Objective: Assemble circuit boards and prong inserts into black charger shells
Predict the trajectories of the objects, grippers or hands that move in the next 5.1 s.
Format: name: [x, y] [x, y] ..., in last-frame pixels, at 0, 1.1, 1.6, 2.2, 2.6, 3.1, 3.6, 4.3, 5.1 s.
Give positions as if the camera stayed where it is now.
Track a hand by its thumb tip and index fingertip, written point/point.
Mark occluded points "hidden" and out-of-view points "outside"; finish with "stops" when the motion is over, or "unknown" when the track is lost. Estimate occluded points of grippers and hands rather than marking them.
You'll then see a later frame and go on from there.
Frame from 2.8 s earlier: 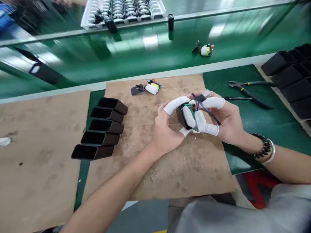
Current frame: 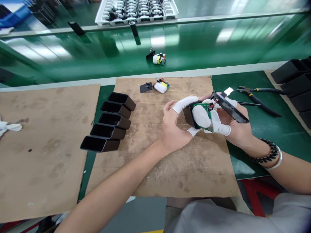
black charger shell: [190, 115] [190, 116] [190, 111] [199, 124] [194, 117] [189, 115] [189, 115] [189, 115] [196, 113]
circuit board with prong insert: [203, 116] [200, 117] [199, 109] [210, 122] [205, 117] [196, 111] [193, 106] [192, 111] [204, 105]
circuit board with prong insert: [158, 59] [158, 59] [158, 59] [112, 61] [199, 95] stops
left hand: [198, 124]/[196, 102] [199, 124]/[195, 102] [208, 127]/[201, 102] [210, 141]/[210, 113] [208, 134]/[204, 106] [196, 122]/[189, 103] [193, 120]/[186, 108] [160, 94]/[159, 87] [159, 96]/[160, 89]
right hand: [205, 134]/[208, 108] [199, 131]/[203, 108] [161, 50]/[157, 38] [127, 69]/[128, 60] [205, 83]/[203, 73] [198, 115]/[195, 102] [191, 114]/[194, 111] [189, 125]/[189, 118] [192, 126]/[195, 119]

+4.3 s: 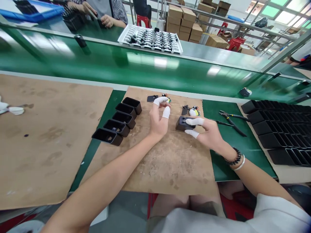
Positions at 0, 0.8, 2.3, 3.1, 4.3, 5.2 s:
black charger shell: [185, 124] [191, 120] [188, 123] [191, 118] [211, 78] [199, 79]
circuit board with prong insert: [188, 120] [196, 116] hidden hidden [216, 71] [201, 72]
circuit board with prong insert: [245, 93] [245, 93] [245, 93] [245, 93] [245, 93] [170, 74]
left hand: [167, 104]/[166, 99] [164, 105]/[166, 101] [168, 103]/[172, 103] [199, 127]/[187, 111] [190, 129]/[189, 113] [141, 101]/[134, 93]
right hand: [184, 131]/[185, 126] [186, 132]/[190, 126] [186, 129]/[189, 124] [197, 115]/[190, 114] [209, 84]/[212, 79] [182, 84]/[179, 81]

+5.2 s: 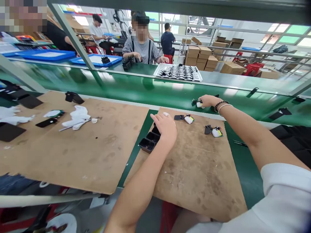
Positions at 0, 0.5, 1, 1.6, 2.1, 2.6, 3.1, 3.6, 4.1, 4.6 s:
black charger shell: [223, 108] [215, 109] stops
circuit board with prong insert: [225, 103] [215, 105] stops
black charger shell: [162, 120] [208, 146] [208, 146] [209, 149] [212, 153] [212, 145] stops
circuit board with prong insert: [199, 104] [225, 116] [254, 134] [241, 136] [237, 137] [231, 146] [230, 148] [228, 147] stops
left hand: [172, 121]/[166, 114] [212, 159]/[209, 137] [213, 160]/[210, 141] [208, 161]/[210, 146] [207, 165]/[214, 144] [212, 153]/[212, 137] [210, 153]/[214, 138] [211, 153]/[214, 138] [211, 152]/[216, 140] [211, 153]/[216, 140]
right hand: [203, 107]/[200, 105] [222, 118]/[217, 114] [239, 141]/[231, 130] [230, 140]/[227, 137] [227, 142]/[224, 138] [223, 157]/[226, 144] [225, 159]/[226, 144] [223, 161]/[225, 143] stops

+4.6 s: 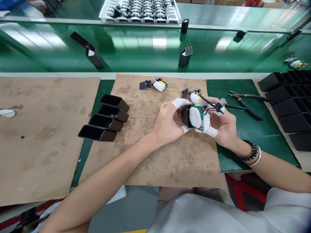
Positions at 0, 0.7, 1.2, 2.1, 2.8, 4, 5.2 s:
black charger shell: [185, 115] [186, 117] [186, 116] [192, 125] [187, 119] [190, 116] [188, 119]
circuit board with prong insert: [196, 117] [196, 119] [196, 118] [198, 111] [198, 115] [197, 109] [190, 116]
left hand: [187, 124]/[191, 107] [185, 124]/[191, 107] [185, 124]/[190, 106] [201, 136]/[194, 118] [186, 123]/[188, 110] [193, 121]/[187, 107] [192, 122]/[192, 110]
right hand: [196, 133]/[199, 109] [194, 134]/[199, 111] [196, 134]/[200, 111] [211, 107]/[206, 92] [206, 109]/[212, 106] [192, 117]/[197, 110] [189, 125]/[185, 119]

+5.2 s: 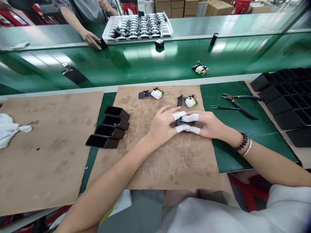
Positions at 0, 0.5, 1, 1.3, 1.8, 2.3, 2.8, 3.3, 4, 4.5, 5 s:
black charger shell: [184, 122] [198, 116] hidden outside hidden hidden hidden [296, 105] hidden hidden [209, 52]
circuit board with prong insert: [185, 120] hidden hidden hidden hidden hidden hidden hidden hidden hidden [215, 37]
circuit board with prong insert: [201, 70] [201, 70] [184, 67] [174, 66] [180, 107] stops
left hand: [187, 125]/[187, 114] [171, 90]/[173, 84] [188, 74]/[194, 69] [179, 68]/[186, 49] [270, 121]/[251, 71] unknown
right hand: [185, 129]/[181, 123] [185, 124]/[182, 118] [229, 99]/[219, 95] [241, 67]/[236, 68] [256, 85]/[236, 87] unknown

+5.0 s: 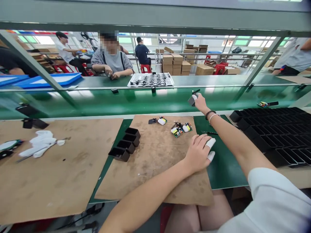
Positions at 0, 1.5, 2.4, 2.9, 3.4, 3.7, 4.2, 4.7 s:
black charger shell: [193, 100] [166, 108] stops
circuit board with prong insert: [195, 95] [165, 105] stops
black charger shell: [133, 133] [169, 127] [191, 126] [191, 126] [193, 127] [192, 129] [195, 140] [202, 150]
circuit board with prong insert: [162, 121] [191, 109] [202, 127] [200, 128] [201, 128] [198, 129] [199, 139] [201, 140]
left hand: [212, 152]/[216, 142] [168, 135]/[170, 125] [194, 131]/[197, 117] [193, 132]/[199, 120] [195, 132]/[197, 120] [200, 137]/[194, 121] [204, 155]/[198, 136] [203, 160]/[199, 139]
right hand: [192, 97]/[192, 97] [191, 110]/[188, 112] [199, 137]/[202, 122] [197, 137]/[199, 123] [197, 134]/[198, 124] [195, 136]/[195, 124] [208, 133]/[203, 123] [207, 139]/[197, 128]

